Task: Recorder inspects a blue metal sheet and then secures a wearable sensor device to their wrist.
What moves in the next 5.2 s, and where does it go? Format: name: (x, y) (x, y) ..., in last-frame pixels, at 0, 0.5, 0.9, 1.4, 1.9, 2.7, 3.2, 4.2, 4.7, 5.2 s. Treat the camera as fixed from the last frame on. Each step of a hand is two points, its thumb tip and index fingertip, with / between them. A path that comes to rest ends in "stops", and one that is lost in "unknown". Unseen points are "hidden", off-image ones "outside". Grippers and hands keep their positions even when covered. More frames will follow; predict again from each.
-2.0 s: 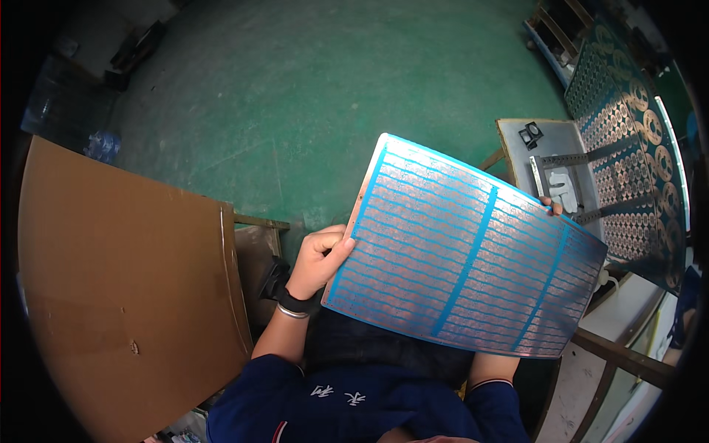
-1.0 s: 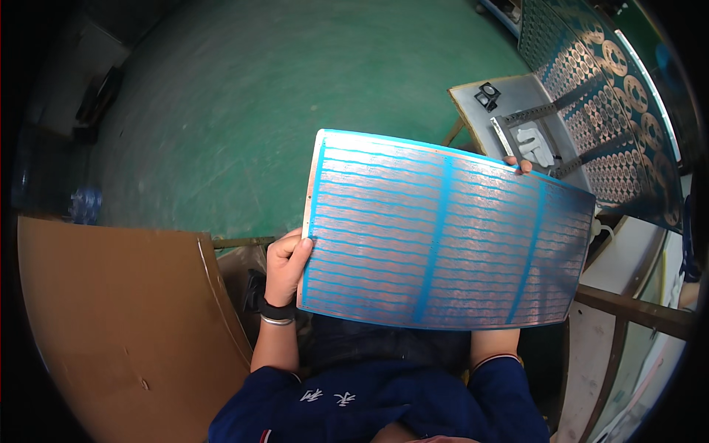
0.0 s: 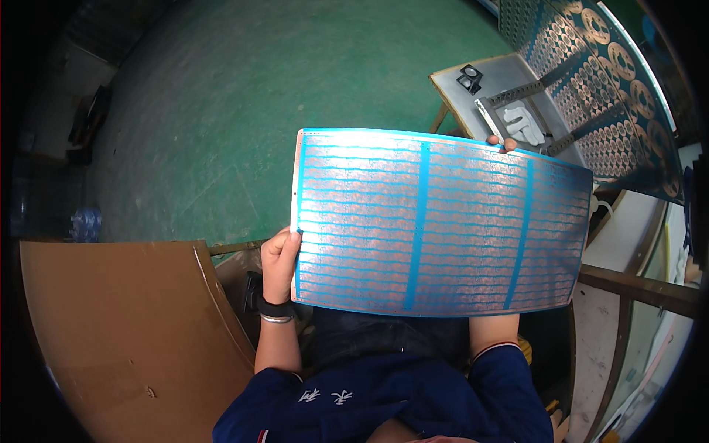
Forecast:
blue and copper circuit board sheet: (445, 226) (444, 226) (445, 225) (444, 224) (441, 224) (437, 226) (438, 226) (431, 226) (427, 227) (422, 227)
left hand: (296, 235)/(306, 250) (291, 231)/(307, 243) (291, 224)/(311, 231) (288, 220)/(309, 224) (283, 217)/(309, 209) (284, 219)/(307, 208) (281, 217)/(309, 213) (272, 215)/(301, 202) (274, 215)/(299, 204) (275, 213)/(300, 207)

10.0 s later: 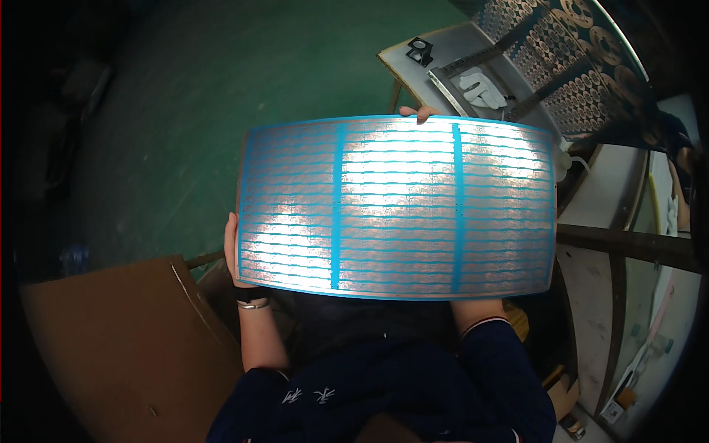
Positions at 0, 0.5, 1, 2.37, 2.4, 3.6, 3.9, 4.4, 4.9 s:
blue and copper circuit board sheet: (387, 207) (391, 205) (388, 224) (473, 314) (479, 309) (438, 253) (445, 253) (445, 253) (430, 247)
left hand: (231, 214)/(252, 208) (235, 209)/(257, 204) (240, 212)/(260, 200) (299, 221)/(302, 212) (302, 214)/(308, 208) (348, 153)/(347, 162) (411, 205)/(423, 176) (437, 235)/(456, 212) unknown
right hand: (461, 138)/(432, 130) (459, 129)/(432, 122) (453, 150)/(425, 144) (459, 322)/(457, 311) (454, 329)/(452, 319) (417, 333)/(405, 333) (412, 331)/(399, 333) (408, 331)/(400, 333) (401, 329)/(398, 323)

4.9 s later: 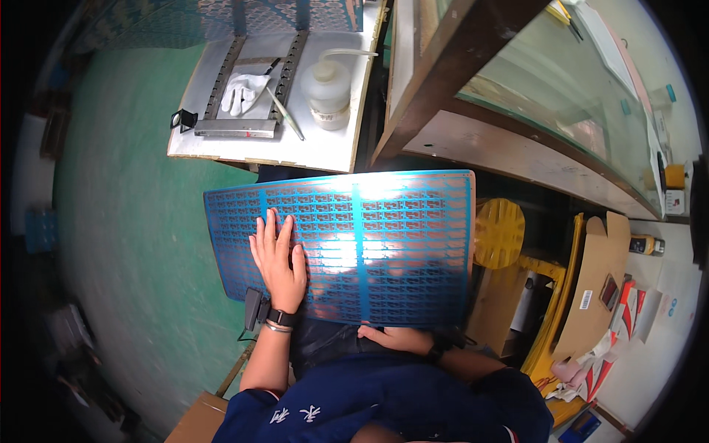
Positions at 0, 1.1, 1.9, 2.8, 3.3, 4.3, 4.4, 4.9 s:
blue and copper circuit board sheet: (327, 249) (319, 248) (318, 247) (323, 248) (318, 250) (343, 255) (352, 248) (380, 233)
right hand: (360, 333)/(363, 325) (354, 333)/(361, 328) (355, 331)/(357, 326) (357, 331)/(360, 324) (359, 331)/(360, 331) (379, 332)/(377, 335) (381, 332)/(379, 337) (413, 323)/(396, 319)

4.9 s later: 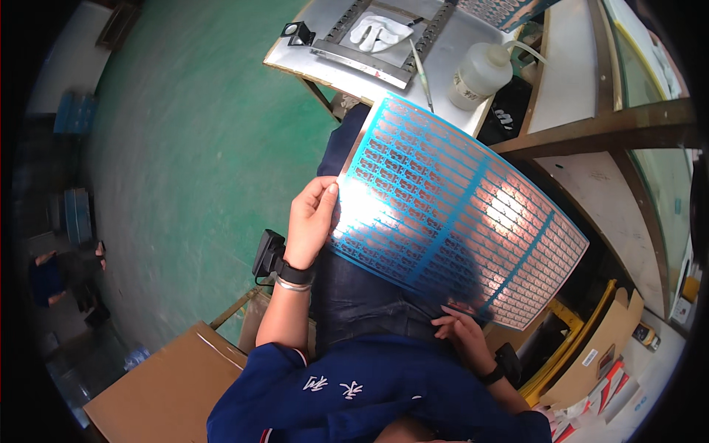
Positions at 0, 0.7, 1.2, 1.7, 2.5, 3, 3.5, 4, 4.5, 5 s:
blue and copper circuit board sheet: (463, 224) (468, 227) (439, 221) (435, 226) (433, 215) stops
left hand: (334, 188)/(342, 186) (340, 182)/(348, 182) (295, 181)/(300, 174) (290, 186)/(286, 166) (286, 185)/(281, 162) (287, 188)/(285, 165) (376, 237)/(391, 225) (427, 274)/(429, 272) (427, 271)/(428, 270) (427, 265)/(429, 267)
right hand: (459, 320)/(441, 312) (469, 292)/(465, 274) (459, 280)/(456, 264) (557, 387)/(578, 365) unknown

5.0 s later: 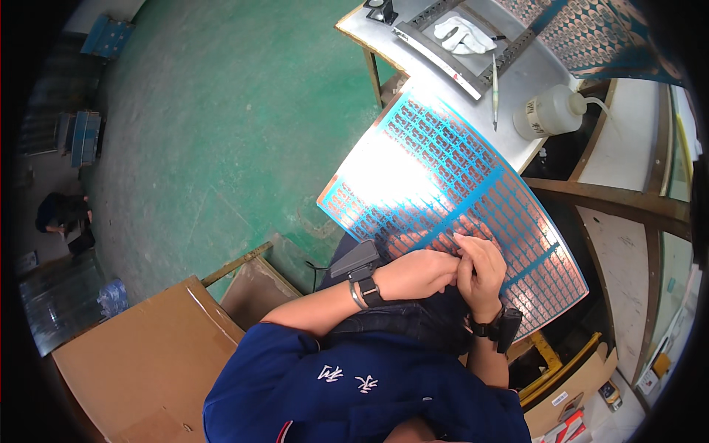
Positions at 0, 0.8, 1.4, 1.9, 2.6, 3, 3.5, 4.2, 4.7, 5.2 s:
left hand: (453, 276)/(454, 278) (450, 277)/(451, 279) (444, 274)/(448, 277) (452, 281)/(459, 275) (458, 308)/(445, 305) (465, 326)/(455, 321) (456, 311)/(448, 309) (457, 307)/(455, 293) stops
right hand: (467, 250)/(460, 236) (463, 254)/(457, 236) (460, 254)/(454, 235) (451, 262)/(455, 240) (445, 274)/(448, 248) (453, 262)/(448, 248) (451, 256)/(448, 245) stops

